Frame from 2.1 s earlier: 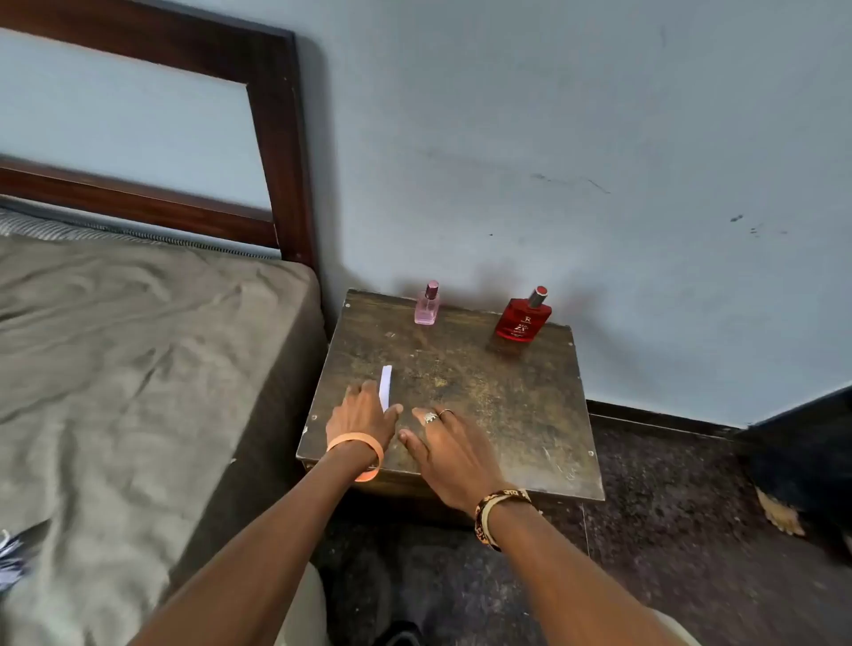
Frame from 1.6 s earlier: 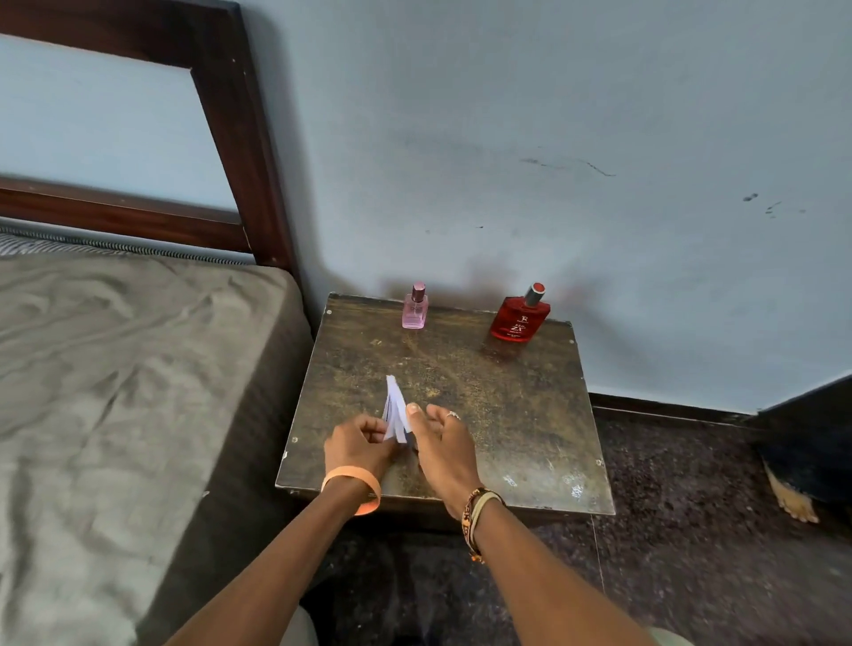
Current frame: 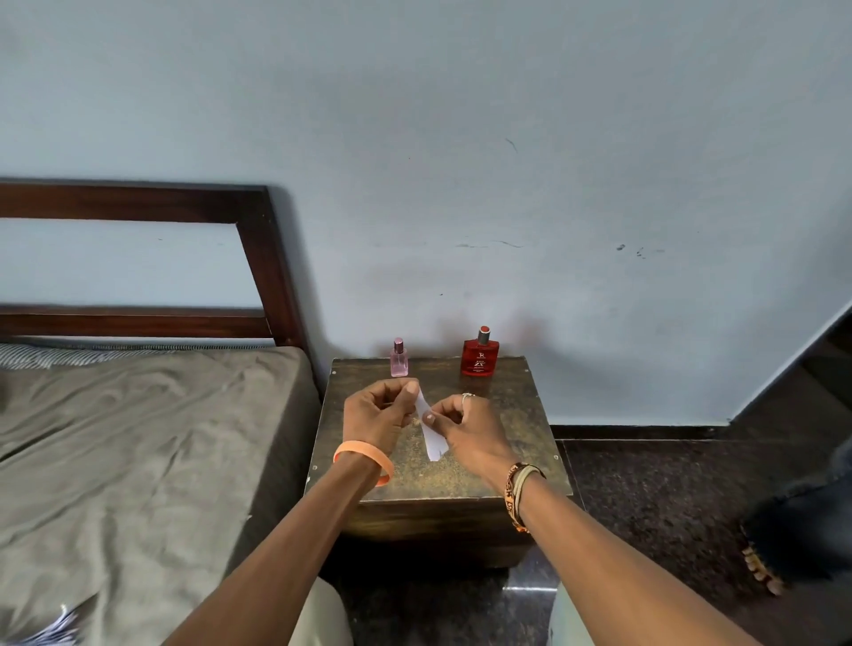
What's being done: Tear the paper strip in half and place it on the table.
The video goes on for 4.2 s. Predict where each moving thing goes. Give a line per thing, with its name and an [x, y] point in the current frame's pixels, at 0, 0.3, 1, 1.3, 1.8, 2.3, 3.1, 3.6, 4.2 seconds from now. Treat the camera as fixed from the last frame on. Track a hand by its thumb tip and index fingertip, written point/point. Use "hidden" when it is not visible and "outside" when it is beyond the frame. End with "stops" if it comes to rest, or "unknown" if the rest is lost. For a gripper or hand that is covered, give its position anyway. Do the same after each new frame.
small stack of white paper strips: [429, 426] [427, 417] [419, 408] [412, 406] hidden hidden [368, 471] [372, 475] [376, 457]
single white paper strip: hidden hidden hidden hidden hidden hidden [431, 449] [462, 464] [479, 457]
left hand: [414, 387]/[416, 386] [407, 394]/[407, 394] [405, 400]/[402, 394] [406, 404]/[408, 397] [402, 412]/[403, 414] [392, 425]/[396, 425] [362, 439]/[359, 434] [379, 462]/[380, 454] [473, 447]/[472, 444]
right hand: [424, 415]/[426, 417] [428, 410]/[425, 406] [408, 411]/[411, 411] [404, 404]/[410, 412] [401, 418]/[404, 424] [395, 417]/[398, 432] [426, 425]/[422, 422] [462, 443]/[462, 437] [478, 437]/[476, 435]

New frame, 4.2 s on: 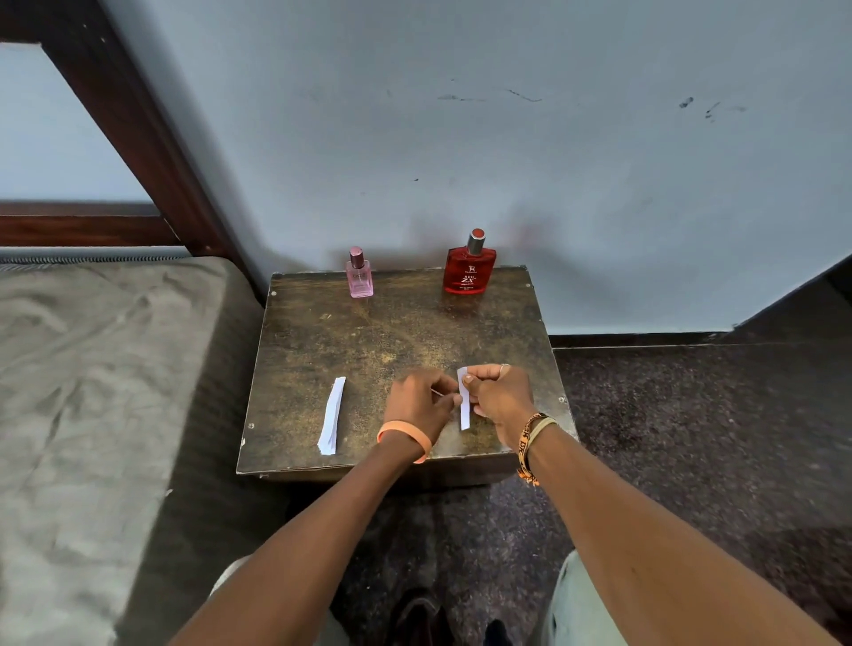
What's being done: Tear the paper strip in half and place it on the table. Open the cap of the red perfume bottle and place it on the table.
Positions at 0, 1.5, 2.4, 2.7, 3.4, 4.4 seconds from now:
red perfume bottle: [469, 270] [469, 270] [518, 322] [551, 378] [584, 393] [563, 388]
silver bottle cap with red top: [477, 241] [477, 241] [537, 295] [563, 339] [609, 346] [582, 340]
left hand: [458, 399]/[457, 394] [461, 316]/[459, 307] [497, 333]/[485, 297] [574, 353]/[572, 328] [626, 368]/[608, 313] [610, 358]/[575, 322]
right hand: [464, 380]/[462, 377] [461, 302]/[499, 263] [503, 330]/[525, 307] [528, 387]/[543, 354] [558, 389]/[579, 355] [539, 382]/[553, 355]

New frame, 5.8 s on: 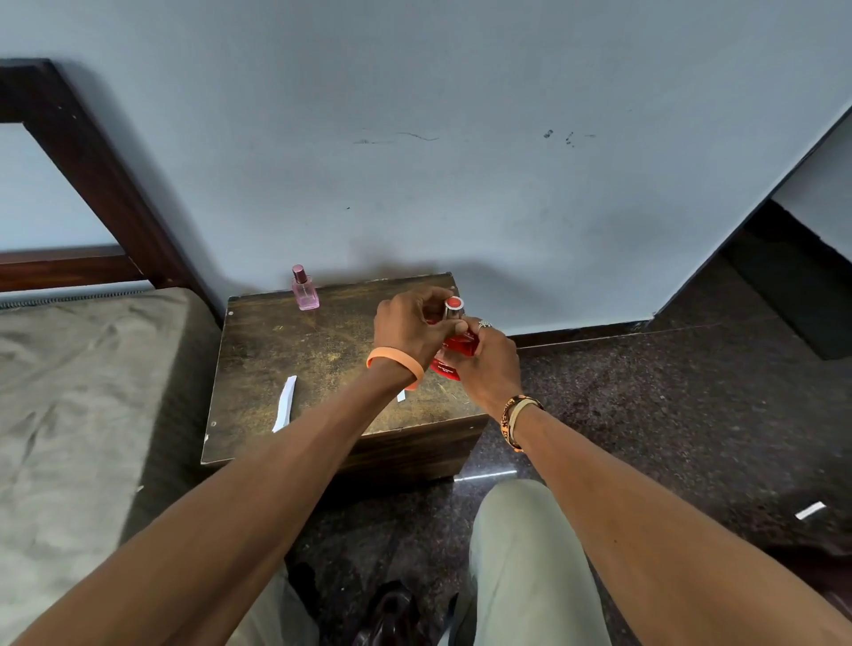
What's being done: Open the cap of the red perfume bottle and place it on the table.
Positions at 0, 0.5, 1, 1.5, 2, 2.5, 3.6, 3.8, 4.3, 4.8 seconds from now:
left hand: [463, 326]/[454, 295] [452, 335]/[456, 299] [454, 343]/[460, 312] [455, 342]/[462, 308] [460, 336]/[457, 310] [466, 328]/[459, 291] [456, 333]/[450, 307] [458, 334]/[456, 301] [462, 329]/[461, 297] [456, 335]/[464, 305]

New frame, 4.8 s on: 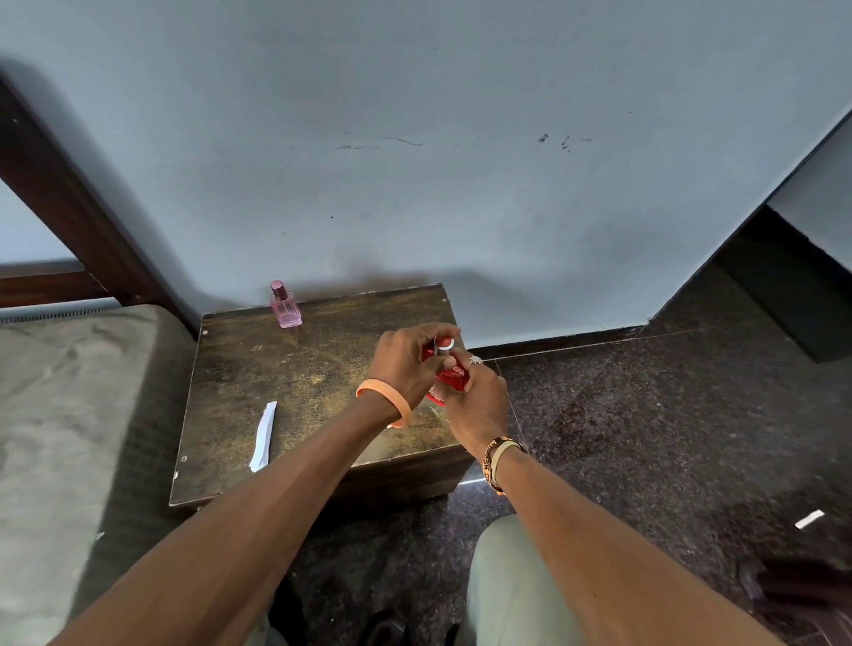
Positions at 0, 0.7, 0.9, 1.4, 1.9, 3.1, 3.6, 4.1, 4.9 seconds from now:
red perfume bottle: [449, 377] [451, 380] [450, 382] [444, 381] [442, 386] [444, 389] [443, 388] [440, 398] [418, 402]
silver bottle cap with red top: [445, 345] [445, 347] [447, 350] [441, 347] [440, 350] [446, 361] [445, 368] [440, 378] [404, 342]
left hand: [450, 361]/[457, 329] [454, 361]/[455, 328] [449, 366]/[457, 335] [446, 363]/[449, 333] [444, 362]/[442, 335] [446, 373]/[448, 344] [443, 381]/[447, 352] [435, 389]/[447, 367] [403, 358]/[404, 331]
right hand: [428, 379]/[438, 362] [429, 380]/[435, 366] [428, 381]/[444, 359] [422, 380]/[433, 366] [419, 383]/[430, 366] [424, 386]/[434, 375] [422, 393]/[432, 383] [432, 399]/[440, 368] [410, 368]/[410, 321]

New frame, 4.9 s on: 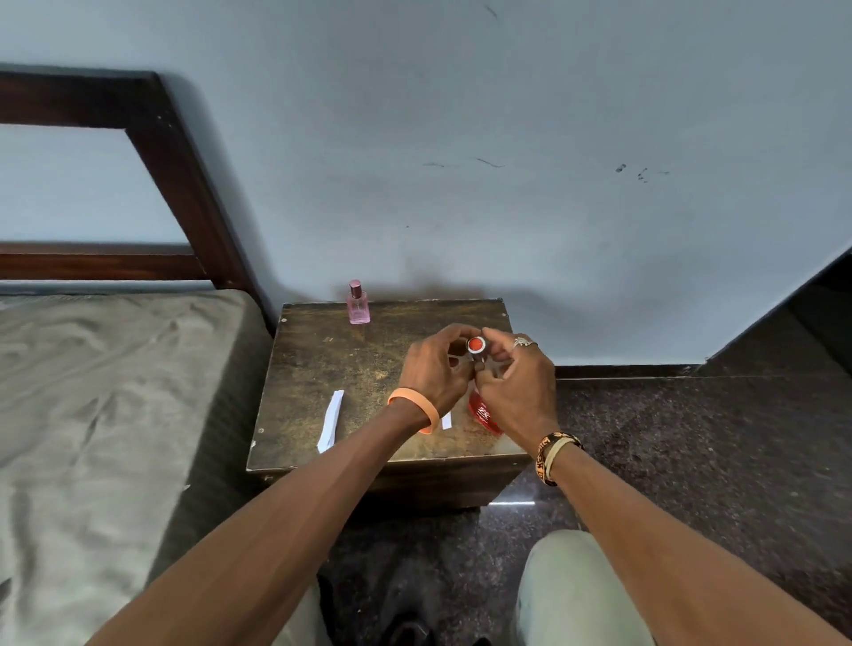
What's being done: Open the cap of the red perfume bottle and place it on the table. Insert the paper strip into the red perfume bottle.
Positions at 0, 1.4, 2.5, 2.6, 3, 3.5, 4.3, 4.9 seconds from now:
single white paper strip: [446, 418] hidden [434, 393] [438, 383] [467, 368] [469, 382] [461, 369] [444, 336]
red perfume bottle: [483, 406] [491, 406] [491, 406] [491, 406] [491, 406] [491, 406] [488, 373] [512, 369]
silver bottle cap with red top: [477, 348] [308, 382] stops
left hand: [475, 363]/[478, 337] [417, 380]/[420, 372] [433, 371]/[434, 367] [436, 357]/[435, 353] [466, 348]/[463, 350] [467, 359]/[465, 363] [458, 347]/[459, 352] [435, 304]/[435, 308]
right hand: [480, 373]/[485, 329] [436, 397]/[437, 372] [435, 383]/[440, 364] [440, 373]/[449, 353] [464, 355]/[480, 332] [490, 398]/[517, 359] [468, 371]/[485, 358] [480, 359]/[516, 298]

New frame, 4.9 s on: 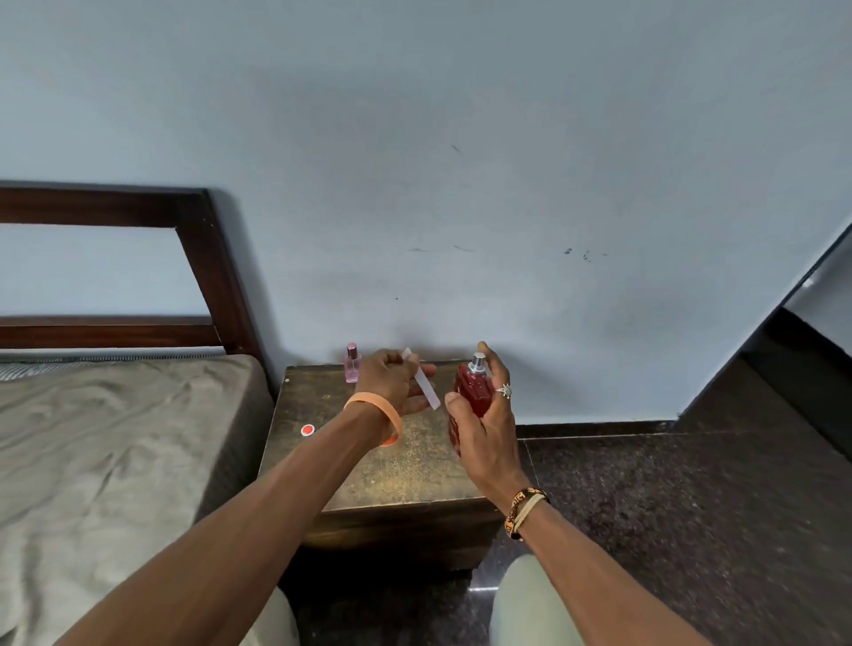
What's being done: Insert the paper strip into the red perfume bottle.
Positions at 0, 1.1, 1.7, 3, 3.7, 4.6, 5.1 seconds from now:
single white paper strip: [423, 381] [421, 358] [425, 364] [422, 373] [413, 373] [420, 402] [436, 426]
red perfume bottle: [471, 400] [457, 396] [456, 400] [447, 406] [438, 404] [464, 397] [462, 415]
left hand: [416, 356]/[417, 359] [413, 336]/[416, 330] [418, 340]/[420, 338] [417, 349]/[419, 348] [408, 349]/[409, 349] [424, 377]/[424, 376] [439, 404]/[441, 402]
right hand: [449, 394]/[475, 348] [427, 406]/[446, 349] [427, 407]/[446, 353] [422, 413]/[440, 362] [415, 413]/[429, 359] [440, 409]/[453, 392] [442, 421]/[454, 387]

